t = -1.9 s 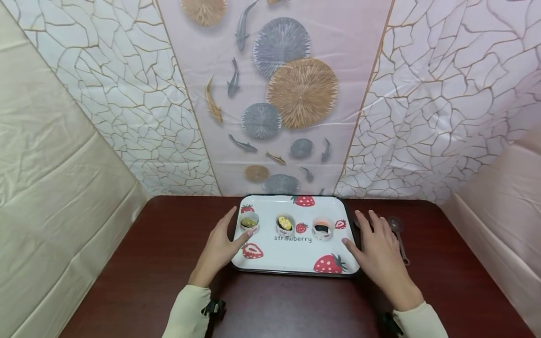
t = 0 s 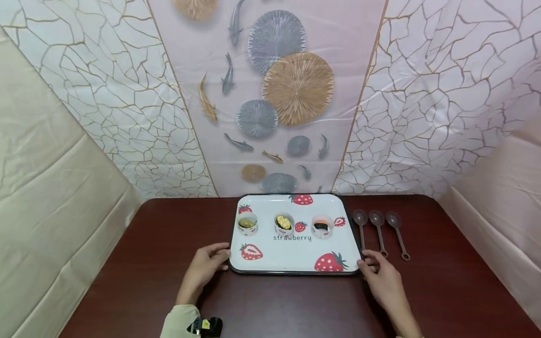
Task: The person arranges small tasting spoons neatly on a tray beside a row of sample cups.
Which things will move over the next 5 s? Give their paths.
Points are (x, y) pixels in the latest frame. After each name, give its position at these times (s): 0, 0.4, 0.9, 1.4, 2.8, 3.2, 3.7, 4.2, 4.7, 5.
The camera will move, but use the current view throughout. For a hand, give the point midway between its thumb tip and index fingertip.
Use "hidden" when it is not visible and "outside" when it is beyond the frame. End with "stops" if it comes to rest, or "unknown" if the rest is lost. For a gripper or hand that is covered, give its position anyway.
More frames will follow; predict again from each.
left hand: (236, 248) (235, 248) (234, 249) (232, 255) (236, 259) stops
right hand: (366, 256) (365, 256) (366, 256) (366, 256) (373, 242) (370, 242) (368, 245) (366, 245) (366, 241) (363, 241)

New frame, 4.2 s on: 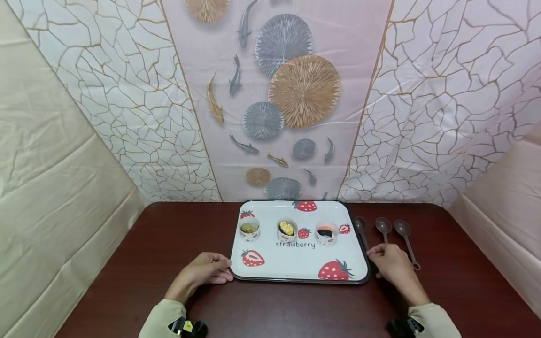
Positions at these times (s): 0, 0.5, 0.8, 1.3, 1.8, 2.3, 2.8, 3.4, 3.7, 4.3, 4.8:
small brown tasting spoon: (363, 238) (369, 238) (367, 234) (357, 236) (349, 232) (334, 228) (318, 221) (300, 216) (292, 219) (280, 219) (275, 224)
right hand: (373, 252) (373, 248) (370, 248) (361, 250) (351, 246) (338, 241) (322, 235) (305, 233) (297, 235) (285, 237) (279, 245)

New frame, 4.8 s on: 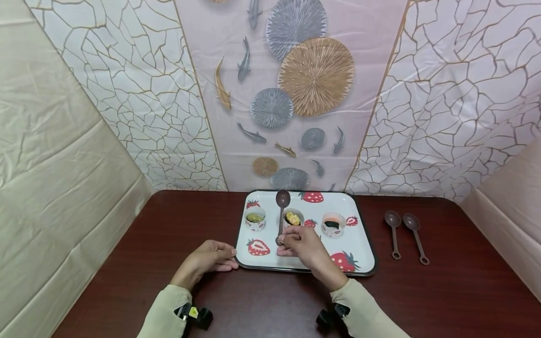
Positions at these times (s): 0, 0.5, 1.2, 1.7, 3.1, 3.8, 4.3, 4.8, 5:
small brown tasting spoon: (281, 215) (278, 219) (273, 221) stops
right hand: (285, 236) (278, 240) (276, 239) (278, 245) (281, 242) (281, 242) (282, 240) (295, 235) (311, 230)

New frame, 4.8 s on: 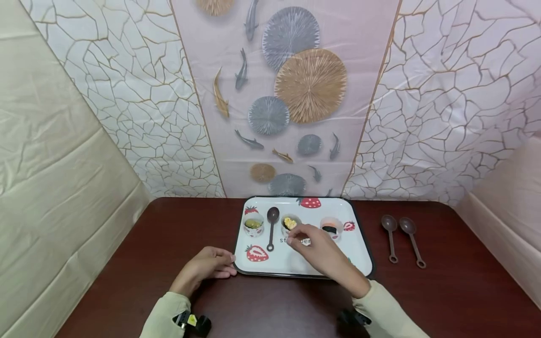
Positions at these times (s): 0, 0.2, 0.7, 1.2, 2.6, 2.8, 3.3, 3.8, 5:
right hand: (293, 239) (309, 234) (357, 228) (392, 224) (398, 248) (398, 249) (395, 253) stops

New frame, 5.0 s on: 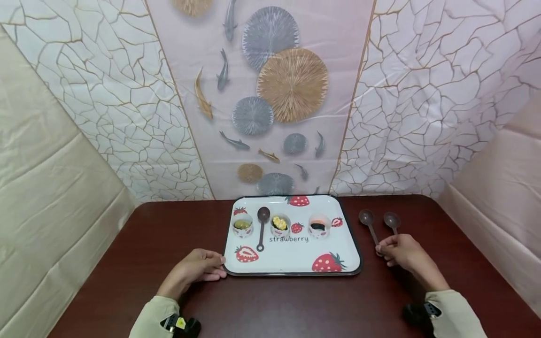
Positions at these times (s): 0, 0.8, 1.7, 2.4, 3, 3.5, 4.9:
small brown tasting spoon: (372, 232) (369, 220) (349, 205) (335, 207) (324, 210) (317, 211) (298, 222)
right hand: (382, 247) (377, 236) (356, 224) (341, 223) (330, 227) (322, 228) (303, 235)

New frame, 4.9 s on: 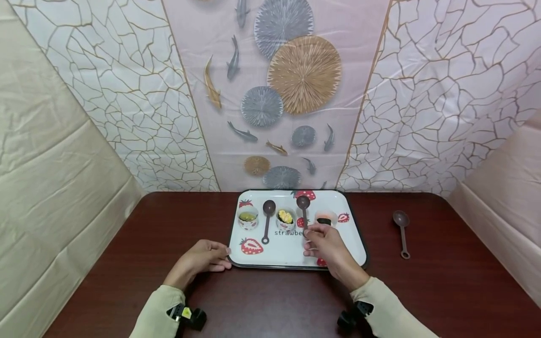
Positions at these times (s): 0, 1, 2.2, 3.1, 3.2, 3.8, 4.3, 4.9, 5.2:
right hand: (310, 230) (311, 236) (310, 242) (313, 247) (314, 247) (340, 226) (387, 222) (418, 230) (415, 238)

